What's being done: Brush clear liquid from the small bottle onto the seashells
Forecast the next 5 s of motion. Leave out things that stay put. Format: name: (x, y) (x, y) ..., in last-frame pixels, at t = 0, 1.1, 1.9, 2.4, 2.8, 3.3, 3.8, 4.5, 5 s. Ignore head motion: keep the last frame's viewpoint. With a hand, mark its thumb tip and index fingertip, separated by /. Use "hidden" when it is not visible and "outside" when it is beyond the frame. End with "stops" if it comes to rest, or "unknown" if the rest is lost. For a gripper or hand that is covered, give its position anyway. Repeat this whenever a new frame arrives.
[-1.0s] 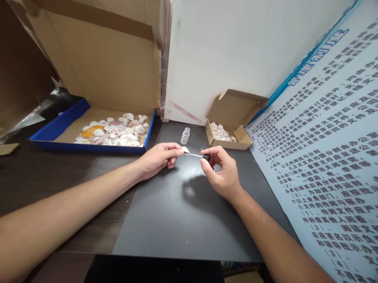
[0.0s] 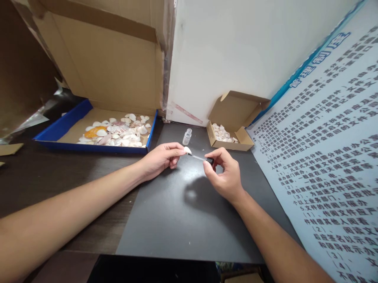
small white seashell: (188, 150) (188, 149) (188, 149) (186, 147) (185, 146) (185, 147) (183, 144) (186, 147) (186, 148)
black bottle cap with brush: (204, 160) (207, 156) (210, 154) (206, 156) (205, 156) (201, 159) stops
right hand: (205, 163)/(207, 160) (206, 159)/(211, 161) (210, 155)/(213, 158) (207, 158)/(210, 159) (205, 159)/(208, 161) (202, 161)/(206, 163) stops

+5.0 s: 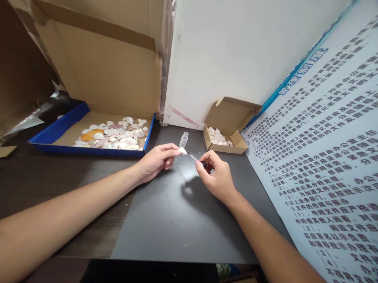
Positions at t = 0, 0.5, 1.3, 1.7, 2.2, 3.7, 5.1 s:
right hand: (198, 164)/(203, 167) (197, 165)/(202, 168) (197, 165)/(201, 167) (197, 165)/(201, 167) (198, 164)/(202, 167) (194, 169)/(196, 170) (197, 166)/(199, 169)

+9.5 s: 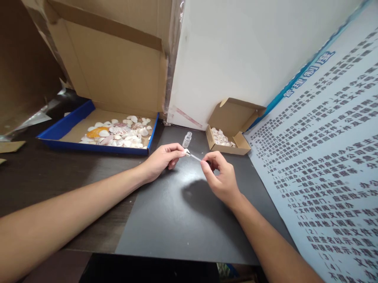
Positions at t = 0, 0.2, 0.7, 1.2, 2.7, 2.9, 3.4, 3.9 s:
small white seashell: (187, 152) (186, 152) (184, 156) (184, 157) (185, 156) (185, 158) stops

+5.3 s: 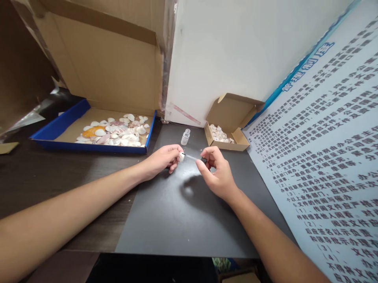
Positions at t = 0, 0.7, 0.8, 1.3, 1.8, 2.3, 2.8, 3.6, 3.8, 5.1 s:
right hand: (196, 162)/(201, 159) (195, 166)/(199, 166) (196, 165)/(201, 166) (196, 163)/(199, 163) (196, 163)/(200, 164) (197, 162)/(200, 162) (195, 164)/(199, 164) stops

